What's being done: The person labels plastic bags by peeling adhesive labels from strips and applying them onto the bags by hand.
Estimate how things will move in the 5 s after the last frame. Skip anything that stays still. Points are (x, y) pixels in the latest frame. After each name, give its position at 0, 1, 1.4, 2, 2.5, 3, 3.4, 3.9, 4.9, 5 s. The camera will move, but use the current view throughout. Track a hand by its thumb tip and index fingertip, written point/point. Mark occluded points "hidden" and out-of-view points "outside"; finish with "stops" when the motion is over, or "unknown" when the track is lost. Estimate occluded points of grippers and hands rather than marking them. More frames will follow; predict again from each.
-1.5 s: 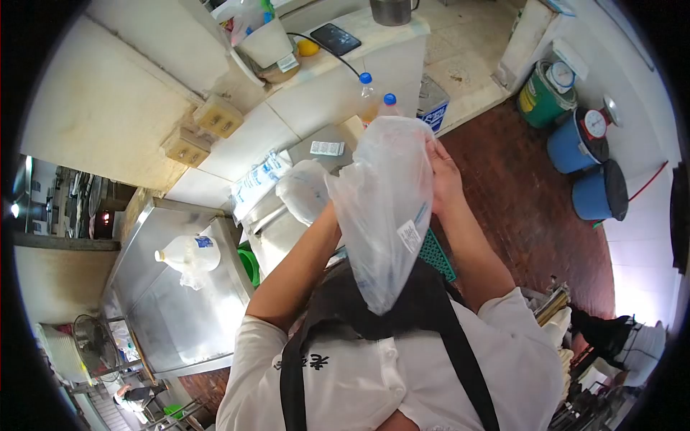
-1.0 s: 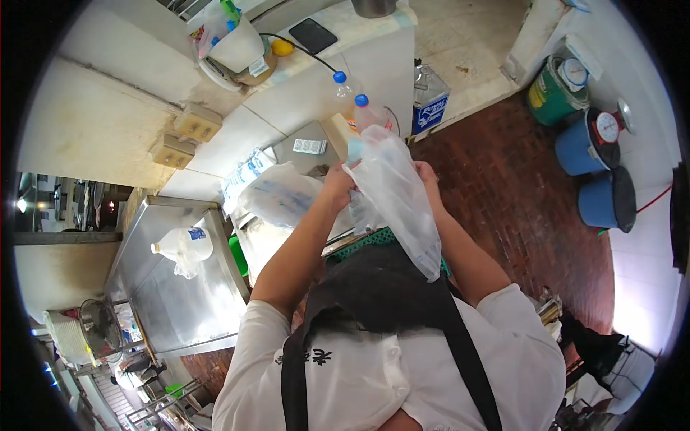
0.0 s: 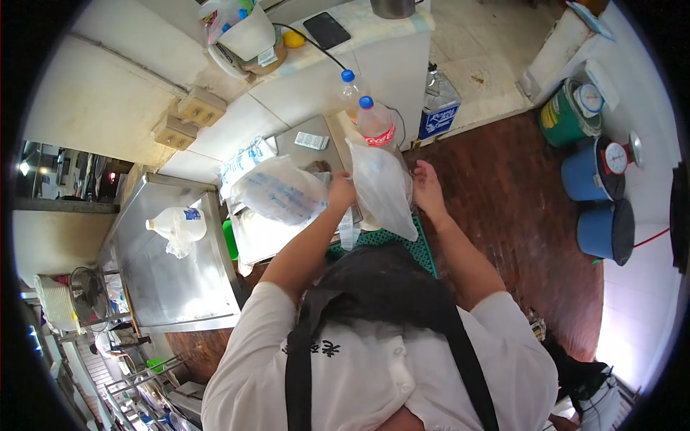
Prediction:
light blue label backing strip: (346, 221) (297, 196) (233, 213) (208, 220) (207, 220) (210, 216) (212, 216) (192, 217) (235, 179) (235, 177)
white printed adhesive label: hidden hidden hidden hidden (224, 243) (227, 242) (226, 244) (250, 234) (306, 196) (287, 202)
left hand: (350, 180)/(343, 175) (291, 182)/(316, 188) (202, 198)/(237, 193) (217, 225)/(226, 220) (217, 224)/(224, 222) (223, 227)/(228, 216) (224, 226)/(227, 218) (177, 200)/(177, 190) (246, 184)/(249, 183) (247, 183)/(250, 182)
right hand: (414, 181)/(416, 165) (398, 201)/(395, 186) (275, 237)/(277, 227) (231, 245)/(218, 232) (229, 243)/(222, 233) (233, 246)/(229, 241) (232, 249)/(229, 245) (257, 232)/(260, 229) (308, 177)/(318, 171) (283, 189)/(299, 167)

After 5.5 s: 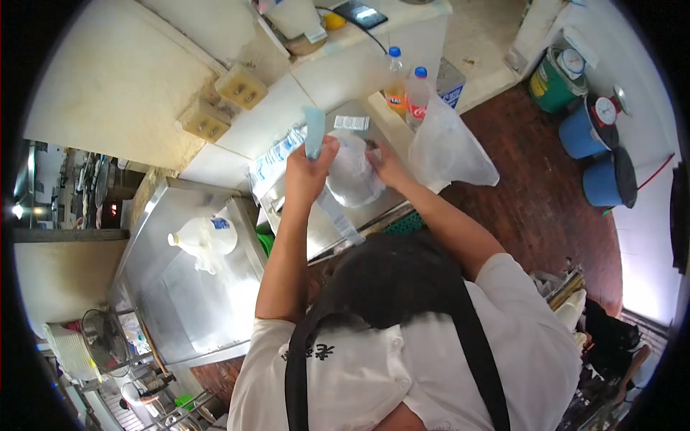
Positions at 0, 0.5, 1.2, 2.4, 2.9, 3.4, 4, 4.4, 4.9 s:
light blue label backing strip: (315, 140) (306, 143) (213, 169) (330, 113) (355, 104) (371, 100) (409, 210) (402, 129) (402, 131)
translucent plastic bag: (351, 170) (352, 176) (319, 175) (418, 207) (391, 217) (410, 141) (414, 160) (441, 147) (424, 153)
white printed adhesive label: hidden hidden hidden (430, 286) (395, 287) hidden hidden hidden hidden
left hand: (336, 146)/(333, 147) (325, 153)/(318, 147) (257, 143)/(260, 139) (349, 150)/(361, 153) (376, 162)/(382, 164) (408, 134)/(411, 134) (422, 149)/(422, 147) (420, 144)/(413, 136) (425, 164)/(424, 152)
right hand: (363, 156)/(373, 141) (392, 205)/(388, 199) (382, 172)/(378, 171) (493, 156)/(474, 155) (468, 176)/(442, 169) (464, 128)/(461, 114) (447, 149)/(448, 154) (468, 147)/(468, 126) (447, 164)/(443, 140)

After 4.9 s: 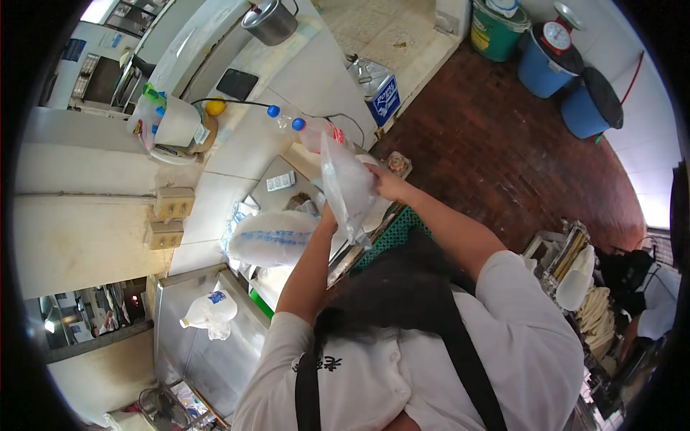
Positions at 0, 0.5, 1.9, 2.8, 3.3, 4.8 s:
light blue label backing strip: (285, 207) (257, 238) (265, 270) (269, 275) (267, 280) (223, 257)
left hand: (353, 199)/(350, 185) (269, 231)/(293, 236) (268, 276)/(264, 275) (270, 277)/(273, 273) (270, 281)/(265, 282) (237, 268)/(229, 256)
right hand: (377, 189)/(365, 165) (324, 266)/(314, 244) (283, 291)/(281, 283) (288, 302)/(284, 296) (285, 306)/(283, 299) (282, 259)/(285, 253)

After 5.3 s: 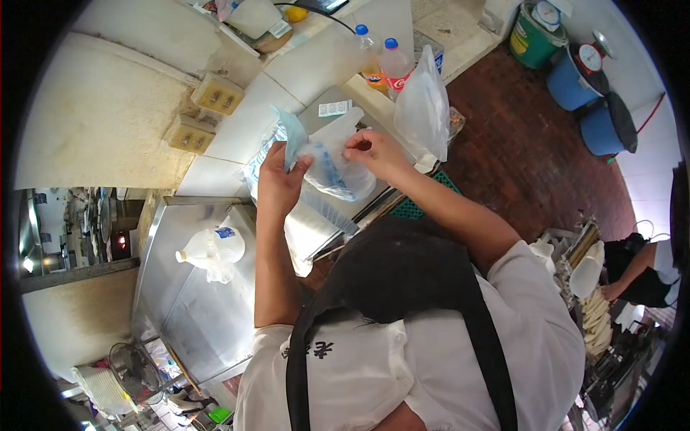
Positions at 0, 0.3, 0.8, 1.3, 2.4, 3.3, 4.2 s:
light blue label backing strip: (292, 142) (293, 144) (293, 141) (291, 135) (191, 135) (338, 86) hidden
translucent plastic bag: (336, 162) (336, 162) (336, 162) (356, 150) (356, 112) (432, 201) (364, 79)
white printed adhesive label: (349, 154) (347, 153) hidden hidden hidden hidden (347, 86)
left hand: (309, 159)/(302, 145) (310, 159)/(304, 146) (312, 158)/(305, 146) (308, 157)/(300, 144) (237, 126)/(246, 117) (286, 192)/(282, 155) (371, 81)/(365, 75)
right hand: (347, 153)/(350, 147) (352, 147)/(360, 131) (350, 139)/(366, 120) (344, 159)/(360, 128) (399, 153)/(391, 141) (445, 132)/(428, 127) (431, 78)/(428, 62)

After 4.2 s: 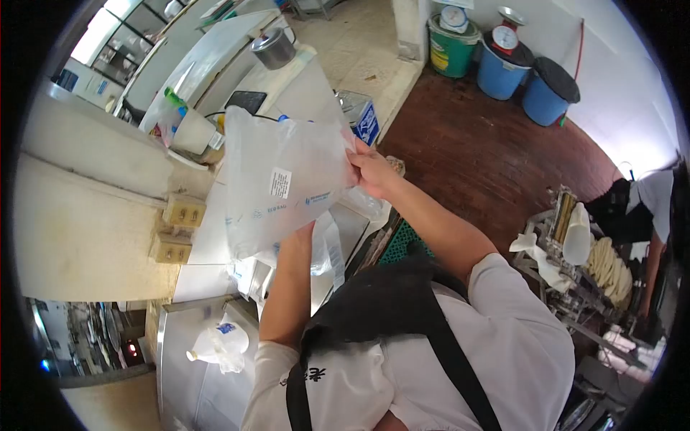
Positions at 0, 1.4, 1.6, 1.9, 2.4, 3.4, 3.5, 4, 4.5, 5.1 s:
light blue label backing strip: hidden hidden hidden hidden (323, 209) (274, 220) (271, 228) (274, 236) (280, 241) (285, 240)
translucent plastic bag: (286, 178) (350, 198) (344, 192) (353, 189) (350, 180) (354, 173) stops
left hand: (298, 172)/(294, 165) (355, 185)/(348, 183) (355, 186)/(349, 185) (355, 189)/(349, 189) (361, 204)/(351, 195) (289, 223)/(295, 221) (281, 229)/(287, 225) (281, 236)/(283, 223) (283, 240)/(287, 228) (293, 248)/(293, 235)
right hand: (345, 150)/(339, 135) (377, 178)/(369, 173) (372, 183)/(368, 183) (376, 178)/(379, 179) (367, 187)/(357, 161) (317, 231)/(311, 219) (310, 238)/(299, 222) (305, 250)/(294, 243) (309, 256)/(303, 250) (318, 263)/(317, 257)

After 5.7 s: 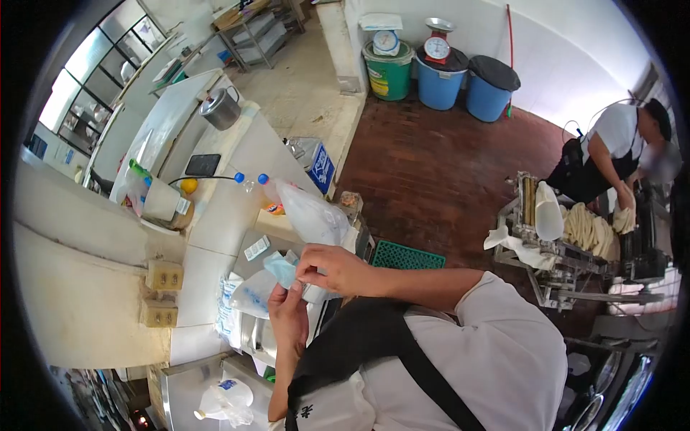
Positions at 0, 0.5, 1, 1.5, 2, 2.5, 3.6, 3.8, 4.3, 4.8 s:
light blue label backing strip: (282, 269) (291, 280) (297, 271) (292, 277) (297, 273) (290, 269) (228, 319) (180, 356) (220, 307) (221, 306)
white printed adhesive label: hidden hidden hidden hidden (315, 300) (314, 293) (305, 259) (293, 277) (276, 281) (276, 279)
left hand: (295, 282)/(297, 268) (283, 287)/(282, 278) (298, 278)/(298, 269) (296, 286)/(297, 277) (294, 283)/(303, 279) (292, 282)/(303, 279) (219, 317)/(223, 305) (163, 343)/(154, 341) (240, 294)/(235, 293) (240, 293)/(238, 293)
right hand: (306, 279)/(305, 273) (431, 265)/(428, 259) (324, 280)/(308, 253) (307, 289)/(301, 280) (310, 294)/(307, 288) (311, 292)/(306, 285) (312, 257)/(311, 256) (300, 269)/(300, 269) (275, 283)/(274, 282) (270, 281)/(276, 267)

